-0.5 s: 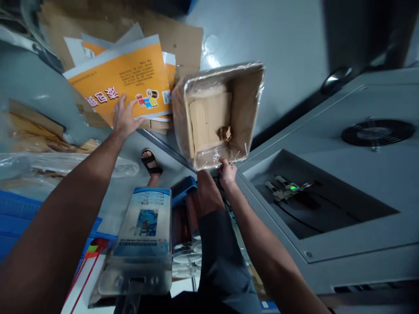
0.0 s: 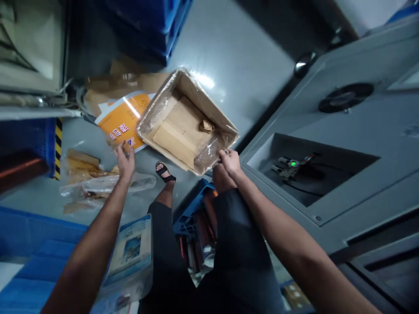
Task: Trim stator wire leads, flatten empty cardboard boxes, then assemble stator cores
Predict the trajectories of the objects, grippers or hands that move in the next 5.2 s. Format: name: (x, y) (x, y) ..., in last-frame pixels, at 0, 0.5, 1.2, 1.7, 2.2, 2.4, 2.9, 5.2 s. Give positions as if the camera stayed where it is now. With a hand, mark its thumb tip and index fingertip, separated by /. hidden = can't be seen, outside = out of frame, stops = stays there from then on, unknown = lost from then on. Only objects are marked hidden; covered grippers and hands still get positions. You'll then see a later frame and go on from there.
plastic-wrapped cardboard box: (187, 122) (213, 104) (248, 80) (236, 82) (233, 111) (231, 126) (273, 149) (195, 120)
crumpled brown paper wad: (206, 126) (226, 105) (256, 74) (240, 85) (219, 99) (209, 106) (272, 128) hidden
crumpled brown paper wad: hidden outside outside (291, 11) (270, 80) (262, 106) (301, 149) hidden
small cutting tool: (227, 152) hidden hidden hidden (295, 126) (247, 164) (253, 172) (266, 120)
flat creased cardboard sheet: (180, 131) (204, 112) (239, 84) (229, 93) (229, 122) (229, 138) (277, 150) (249, 101)
left hand: (133, 148)/(126, 142) (191, 106)/(183, 98) (220, 78)/(223, 62) (213, 73)/(210, 65) unknown

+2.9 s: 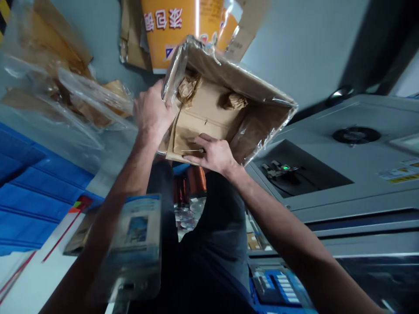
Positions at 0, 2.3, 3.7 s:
plastic-wrapped cardboard box: (219, 106) (141, 109) (141, 109)
small cutting tool: (198, 152) (249, 16) (208, 41)
flat creased cardboard sheet: (200, 122) (189, 21) (182, 27)
left hand: (172, 101)/(169, 89) (199, 58)/(200, 22) (170, 27)/outside
right hand: (186, 155)/(188, 139) (226, 24)/(230, 14) (195, 61)/(205, 45)

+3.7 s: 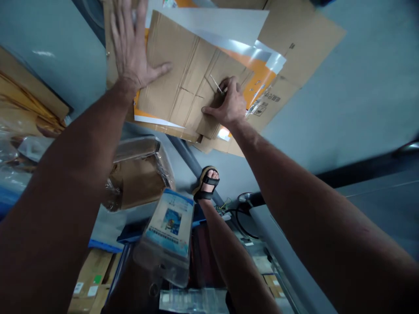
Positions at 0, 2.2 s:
small cutting tool: (221, 89) (181, 197)
flat creased cardboard sheet: (187, 78) (192, 117)
left hand: (170, 76)/outside (149, 189)/(149, 182)
right hand: (202, 109)/(216, 93) (165, 206)/(176, 200)

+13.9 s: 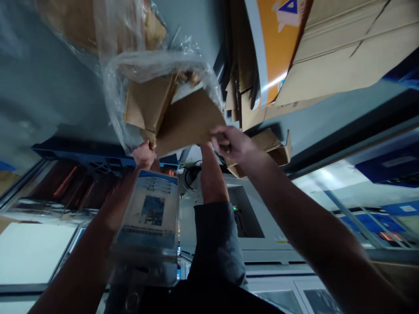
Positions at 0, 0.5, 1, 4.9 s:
clear plastic bag with cardboard: (154, 98) (159, 108) hidden (181, 122)
brown cardboard panel: hidden (388, 105) outside hidden
clear plastic bag with brown paper: (98, 24) (98, 24) (98, 24) (113, 75)
left hand: (154, 144)/(149, 144) (166, 145)/(160, 135) unknown

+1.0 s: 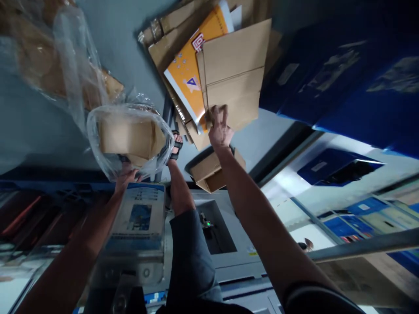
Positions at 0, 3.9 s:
clear plastic bag with brown paper: (59, 61) (87, 115)
right hand: (214, 129)/(216, 109) (111, 118)/(120, 122)

